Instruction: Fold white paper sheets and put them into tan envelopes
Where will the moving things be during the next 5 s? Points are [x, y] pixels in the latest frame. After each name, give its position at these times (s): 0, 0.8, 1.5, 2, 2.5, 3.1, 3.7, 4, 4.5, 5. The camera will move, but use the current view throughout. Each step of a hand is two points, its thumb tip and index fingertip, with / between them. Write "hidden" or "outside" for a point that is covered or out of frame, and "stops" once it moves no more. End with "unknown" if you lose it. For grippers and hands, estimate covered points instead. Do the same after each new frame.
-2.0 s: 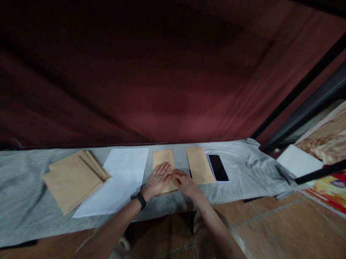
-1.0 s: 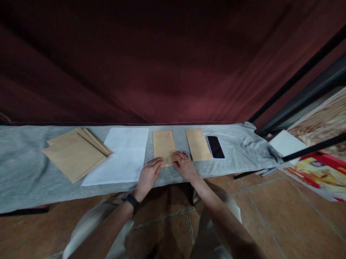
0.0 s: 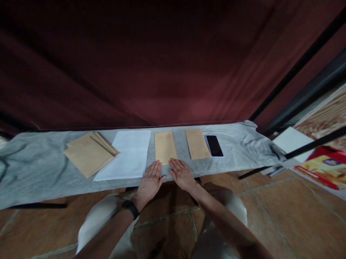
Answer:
left hand: [164, 176]/[162, 164] [159, 167]/[161, 165] [162, 163]/[158, 164] [162, 160]/[158, 162] [166, 155]/[163, 158] unknown
right hand: [171, 171]/[169, 162] [169, 173]/[169, 163] [172, 172]/[172, 161] [172, 168]/[172, 157] [178, 160]/[173, 153] [169, 165]/[170, 155] [171, 164]/[173, 153] [174, 161]/[176, 151] [175, 160]/[175, 151] [173, 163]/[172, 154]

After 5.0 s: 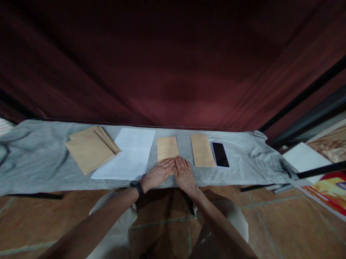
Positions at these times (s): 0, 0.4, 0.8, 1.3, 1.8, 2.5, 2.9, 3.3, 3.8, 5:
tan envelope: [168, 155] [168, 153] [168, 156] [167, 156] [168, 153] [168, 156] [172, 147] [174, 148] [169, 154] [169, 154]
left hand: [172, 172]/[176, 164] [169, 171]/[173, 161] [172, 158]/[176, 150] [174, 151]/[177, 144] [170, 170]/[174, 161] [165, 170]/[158, 160] [172, 160]/[167, 151] [175, 164]/[169, 159] [167, 164]/[163, 155] [176, 155]/[179, 148]
right hand: [175, 168]/[175, 159] [171, 169]/[172, 159] [170, 170]/[172, 160] [172, 169]/[174, 159] [174, 169]/[174, 159] [173, 169]/[174, 159] [175, 166]/[173, 156] [180, 160]/[172, 158] [181, 164]/[179, 155] [183, 165]/[177, 159]

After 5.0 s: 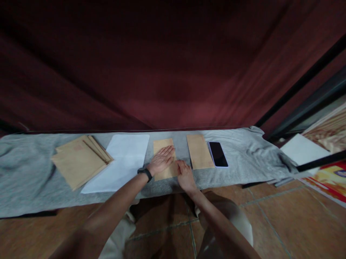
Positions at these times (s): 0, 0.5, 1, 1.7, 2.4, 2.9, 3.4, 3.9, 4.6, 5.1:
tan envelope: [165, 158] [164, 157] [165, 159] [165, 159] [165, 157] [165, 156] [177, 147] [200, 145] [202, 150] [201, 150]
left hand: [172, 159]/[175, 151] [174, 177]/[178, 167] [173, 188]/[177, 177] [169, 152]/[172, 145] [174, 177]/[175, 166] [159, 173]/[157, 165] [167, 166]/[166, 162] [195, 162]/[191, 160] [198, 165]/[193, 162] [195, 166]/[192, 158]

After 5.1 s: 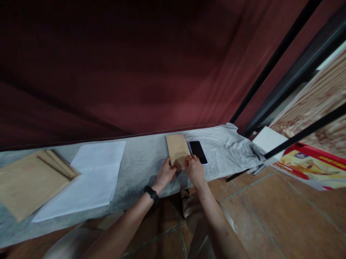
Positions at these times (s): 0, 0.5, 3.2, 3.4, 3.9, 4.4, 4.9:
tan envelope: [178, 151] [178, 152] [170, 150] stops
white paper sheet: [92, 177] [92, 177] hidden [155, 164] [148, 162] [149, 167] [146, 167]
left hand: [176, 169]/[174, 160] [173, 168]/[170, 159] [129, 167]/[136, 161] [124, 168]/[134, 159] [117, 165]/[122, 159] [127, 166]/[130, 156] [142, 165]/[145, 156]

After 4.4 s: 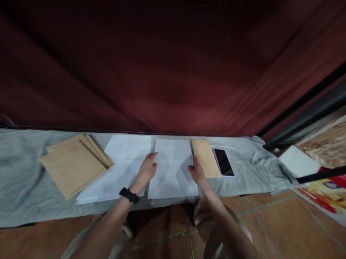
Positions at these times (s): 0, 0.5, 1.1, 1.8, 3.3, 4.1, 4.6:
tan envelope: [205, 158] [205, 158] [205, 158] [205, 158] [200, 163] [206, 159] [207, 157]
left hand: [154, 163]/[157, 153] [170, 165]/[173, 156] [168, 165]/[164, 153] [173, 170]/[171, 158] [178, 180]/[177, 167] stops
right hand: [190, 167]/[190, 157] [174, 170]/[172, 161] [182, 167]/[184, 157] [167, 152]/[164, 147] [183, 177]/[182, 164] [195, 161]/[193, 153] [195, 155]/[194, 147]

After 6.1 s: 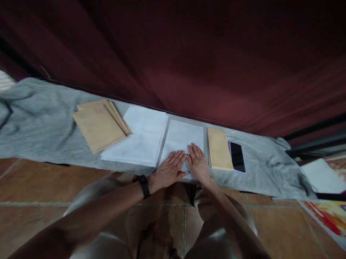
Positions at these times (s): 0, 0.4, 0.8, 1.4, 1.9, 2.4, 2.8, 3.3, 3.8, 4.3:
white paper sheet: [183, 147] [183, 148] [183, 148] [183, 148] [183, 148] [185, 149] [184, 149] [184, 142] [183, 140] [183, 139]
left hand: [186, 175]/[187, 158] [181, 166]/[182, 153] [192, 151]/[193, 142] [180, 150]/[178, 140] [170, 173]/[178, 161] [168, 165]/[169, 165] [169, 156]/[165, 155] [170, 141]/[164, 146] [169, 137]/[165, 138] [169, 135]/[166, 137]
right hand: [188, 157]/[189, 147] [188, 156]/[190, 146] [189, 156]/[190, 146] [188, 156]/[190, 146] [190, 158]/[189, 148] [198, 167]/[190, 161] [199, 163]/[203, 171] [200, 150]/[200, 149] [200, 145]/[203, 142] [200, 142]/[203, 139]

